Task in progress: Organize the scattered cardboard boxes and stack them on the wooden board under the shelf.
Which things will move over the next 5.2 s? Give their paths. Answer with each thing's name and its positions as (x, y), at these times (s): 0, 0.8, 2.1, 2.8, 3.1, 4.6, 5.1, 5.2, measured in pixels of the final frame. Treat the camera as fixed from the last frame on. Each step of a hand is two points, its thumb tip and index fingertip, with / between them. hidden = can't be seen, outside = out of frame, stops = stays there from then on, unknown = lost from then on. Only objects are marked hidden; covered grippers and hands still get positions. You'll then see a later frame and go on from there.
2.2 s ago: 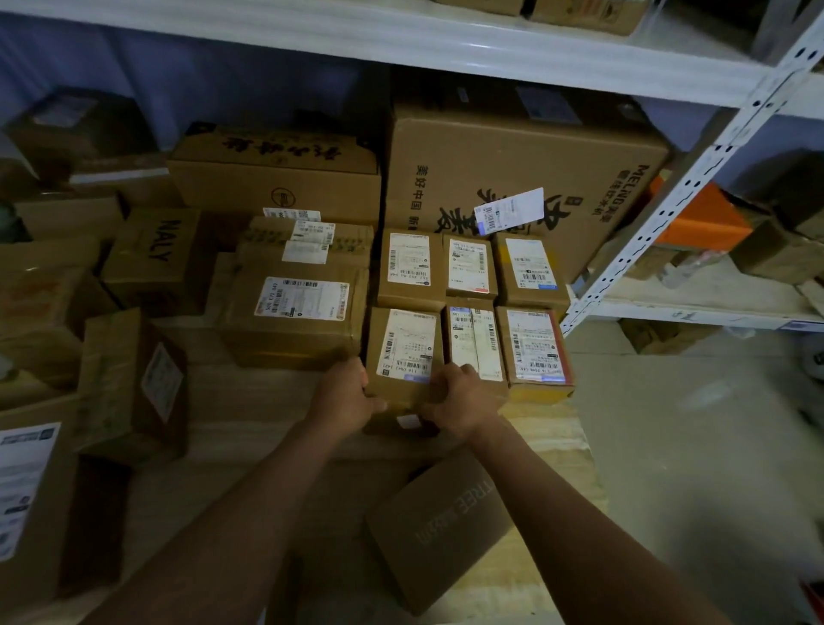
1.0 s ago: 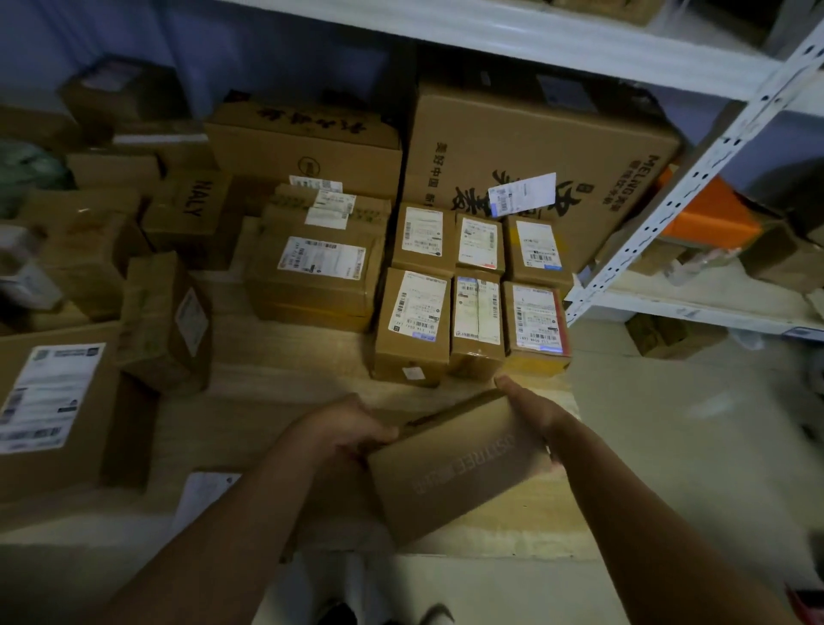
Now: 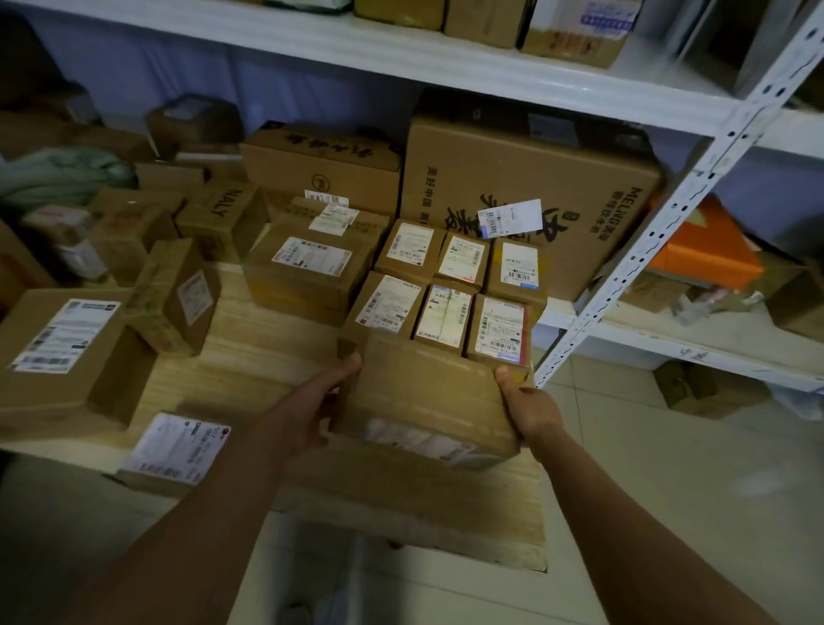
long SSTREE carton with blue-tab label: (427, 402) (476, 414) (474, 402) stops
small flat taped carton with large label: (174, 454) (174, 454) (274, 457) (466, 481) (462, 466) stops
flat carton with diagonal label: (174, 296) (174, 296) (174, 296) (174, 296) (174, 296) (181, 286) (261, 332) (272, 342)
left hand: (368, 356)/(367, 378) (426, 412)/(426, 409) (235, 454)/(230, 461) (432, 489)/(439, 479) (410, 471)/(409, 474) (153, 314)/(158, 308) (199, 302)/(207, 305) (213, 319)/(218, 328)
right hand: (499, 363)/(497, 391) (524, 406)/(532, 404) (282, 427)/(297, 451) (482, 481)/(495, 489) (491, 449)/(499, 449) (202, 292)/(203, 315) (273, 315)/(281, 323) (290, 320)/(297, 327)

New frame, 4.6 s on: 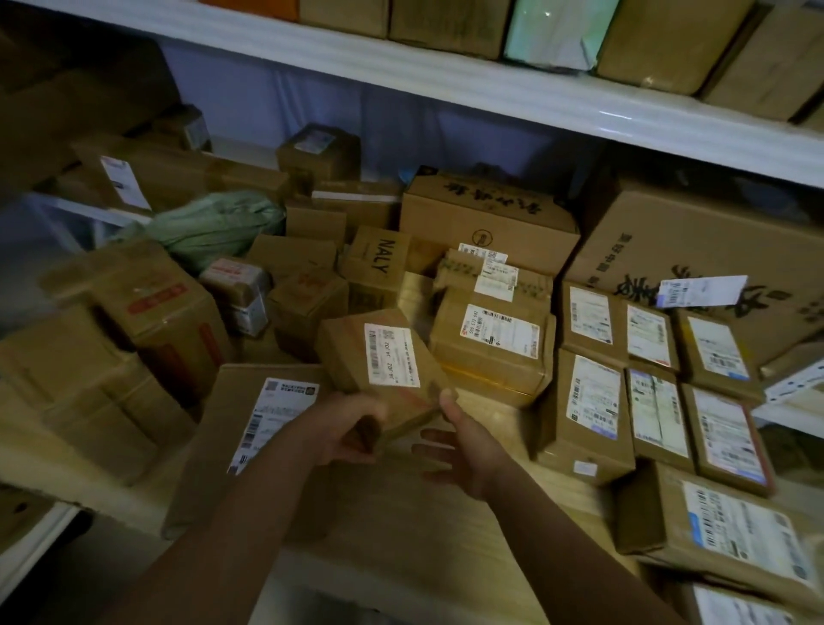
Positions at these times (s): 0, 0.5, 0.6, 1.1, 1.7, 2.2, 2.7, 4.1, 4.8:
flat carton with diagonal label: (384, 369) (459, 419) (464, 428) (481, 424) stops
small carton with label marked 9-10: (308, 309) (308, 309) (308, 309) (308, 309) (308, 309) (315, 310) (374, 290) (486, 381) (542, 549)
small carton with white tape and label: (237, 295) (237, 295) (237, 295) (237, 295) (237, 295) (237, 295) (274, 302) (382, 326) (452, 442)
left hand: (388, 418)/(382, 404) (415, 394)/(411, 392) (420, 410)/(415, 415) (432, 406)/(416, 407) (331, 316)/(265, 274) (328, 276)/(313, 249) (276, 274)/(238, 253) (355, 341)/(392, 328) (408, 447)/(449, 462)
right hand: (438, 392)/(425, 413) (501, 416)/(504, 423) (509, 418)/(515, 426) (491, 400)/(490, 398) (366, 347)/(383, 298) (323, 314)/(323, 252) (406, 263)/(392, 284) (537, 366)/(536, 373) (563, 534)/(585, 517)

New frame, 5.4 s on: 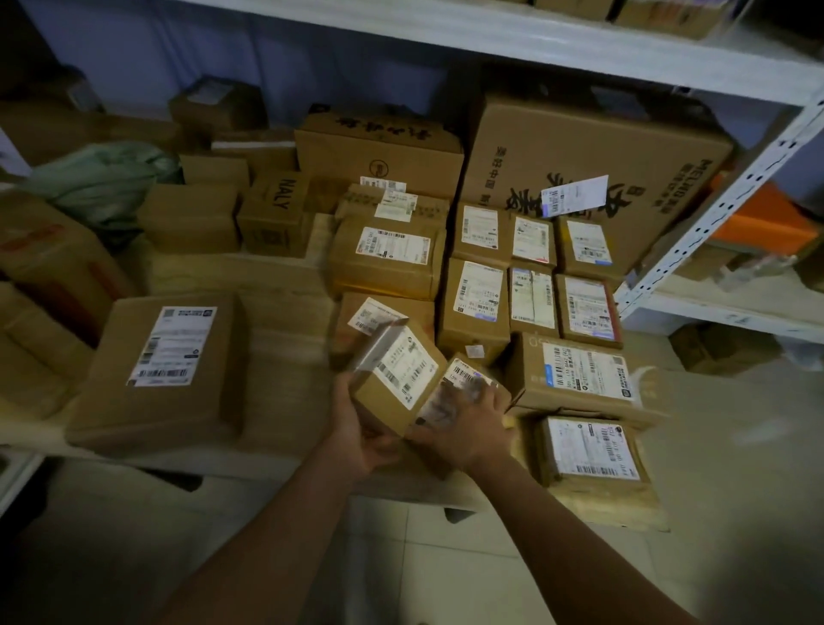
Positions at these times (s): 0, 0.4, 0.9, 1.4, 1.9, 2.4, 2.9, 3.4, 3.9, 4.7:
small carton with label marked 9-10: (461, 402) (474, 399) (481, 380) (481, 380) (473, 381) (477, 388) (477, 388) (477, 388) hidden hidden
small carton with white tape and label: (397, 376) (395, 380) (384, 414) (378, 399) (391, 387) (402, 382) (402, 382) (402, 382) (402, 382) hidden
large flat carton with long label: (161, 370) (161, 370) (161, 370) (161, 370) (161, 370) (161, 370) (198, 362) (280, 328) (299, 331) (299, 331)
left hand: (357, 370)/(398, 396) (363, 373)/(384, 388) (350, 385)/(367, 415) (361, 412)/(358, 412) (377, 392)/(368, 396) (215, 361)/(234, 374) (144, 403)/(120, 391) (205, 349)/(208, 335) (216, 229)/(214, 230) (249, 210)/(265, 207)
right hand: (407, 428)/(445, 381) (468, 440)/(452, 382) (435, 386)/(437, 370) (435, 401)/(443, 372) (442, 409)/(450, 374) (345, 373)/(340, 379) (194, 386)/(220, 364) (267, 323)/(286, 338) (273, 229)/(274, 226) (259, 206)/(310, 210)

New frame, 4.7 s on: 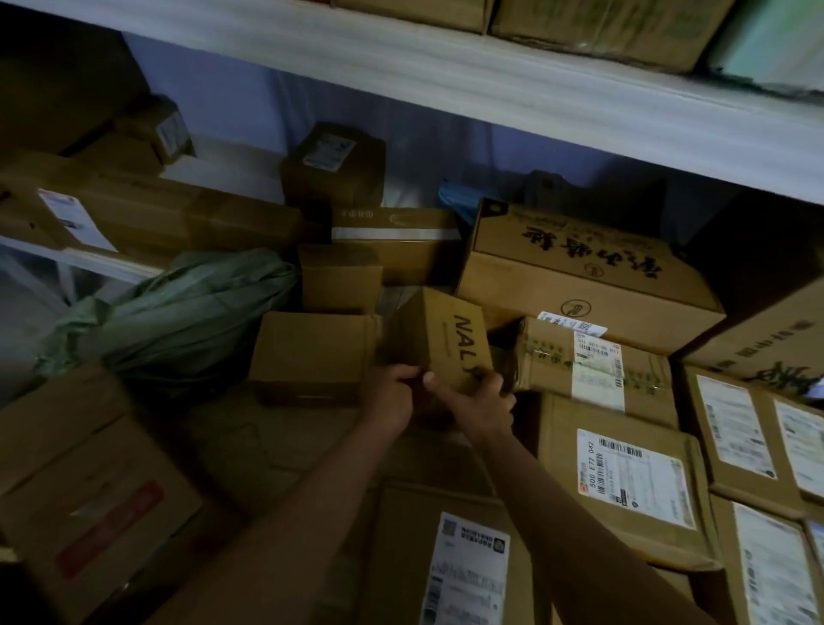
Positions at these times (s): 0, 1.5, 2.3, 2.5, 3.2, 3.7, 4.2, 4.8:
small NALY carton: (442, 345) (474, 370) stops
small plain taped carton with label: (315, 356) (307, 354) (356, 352) (355, 354) (345, 390) (391, 361) (382, 368) (382, 368)
small carton with barcode and QR label: (340, 280) (340, 280) (340, 280) (340, 280) (340, 280) (340, 280) (351, 270) (361, 255)
left hand: (406, 382)/(422, 368) (369, 332)/(357, 307) (262, 304)/(269, 319) (258, 296)/(270, 323) (330, 395)/(293, 382) (388, 362)/(359, 381) (350, 289)/(345, 246) (368, 291)/(341, 228)
right hand: (423, 380)/(478, 368) (435, 376)/(431, 359) (409, 317)/(410, 341) (440, 309)/(419, 335) (392, 370)/(394, 334) (430, 380)/(441, 333) (374, 326)/(382, 294) (368, 303)/(369, 293)

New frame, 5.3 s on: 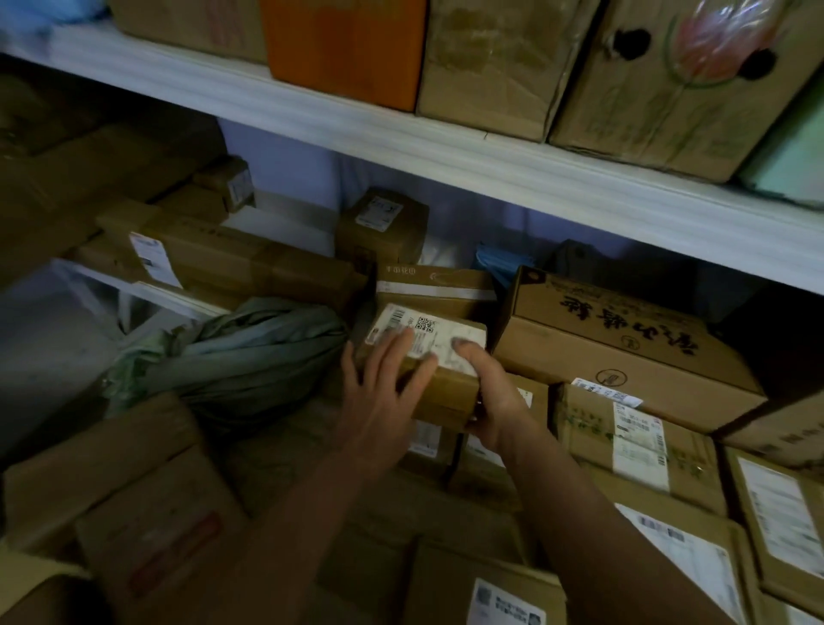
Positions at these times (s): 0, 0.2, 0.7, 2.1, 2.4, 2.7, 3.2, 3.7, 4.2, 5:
large flat carton with long label: (487, 590) (487, 590) (487, 590) outside (477, 624) (483, 602) (488, 612) stops
small carton with barcode and QR label: (425, 361) (443, 391) (382, 450) (364, 507) (363, 519) (373, 517) stops
left hand: (430, 434)/(431, 350) (433, 399)/(393, 359) (352, 463)/(324, 444) (395, 531)/(371, 537) (395, 563)/(385, 561) (393, 573)/(394, 575) (305, 543)/(321, 548) outside outside outside
right hand: (455, 340)/(446, 357) (471, 380)/(470, 383) (459, 465)/(438, 478) outside/(521, 572) outside/(447, 570) outside/(448, 554) (356, 561)/(362, 539) outside outside outside

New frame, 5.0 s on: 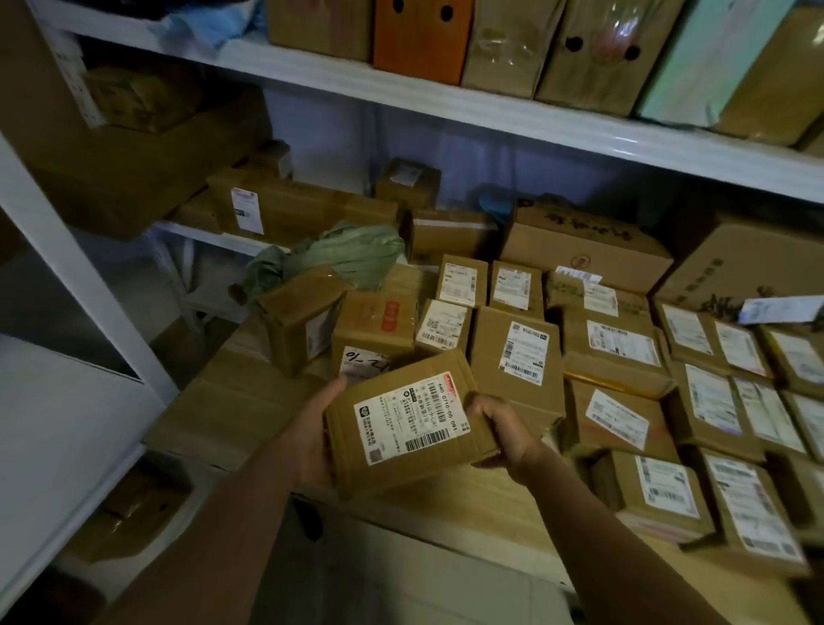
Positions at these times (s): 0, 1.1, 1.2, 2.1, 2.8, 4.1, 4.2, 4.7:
medium taped carton with red-cornered label: (409, 423) (548, 461) stops
red-printed carton with label marked 9-21: (375, 332) (375, 332) (375, 332) (378, 375) (404, 441) stops
medium plain carton with white label: (301, 317) (301, 317) (301, 317) (301, 317) (301, 317) (320, 315) (325, 314) (343, 343)
left hand: (352, 383)/(379, 418) (411, 405)/(413, 407) (362, 383)/(361, 382) (376, 381)/(350, 352) (362, 428)/(370, 441) (295, 310)/(269, 284) (292, 312)/(272, 294) (304, 348)/(306, 352)
right hand: (468, 412)/(453, 415) (519, 403)/(518, 405) (480, 400)/(475, 383) (387, 338)/(394, 329) (436, 412)/(429, 389) (355, 324)/(362, 315) (348, 314)/(362, 311) (367, 384)/(385, 359)

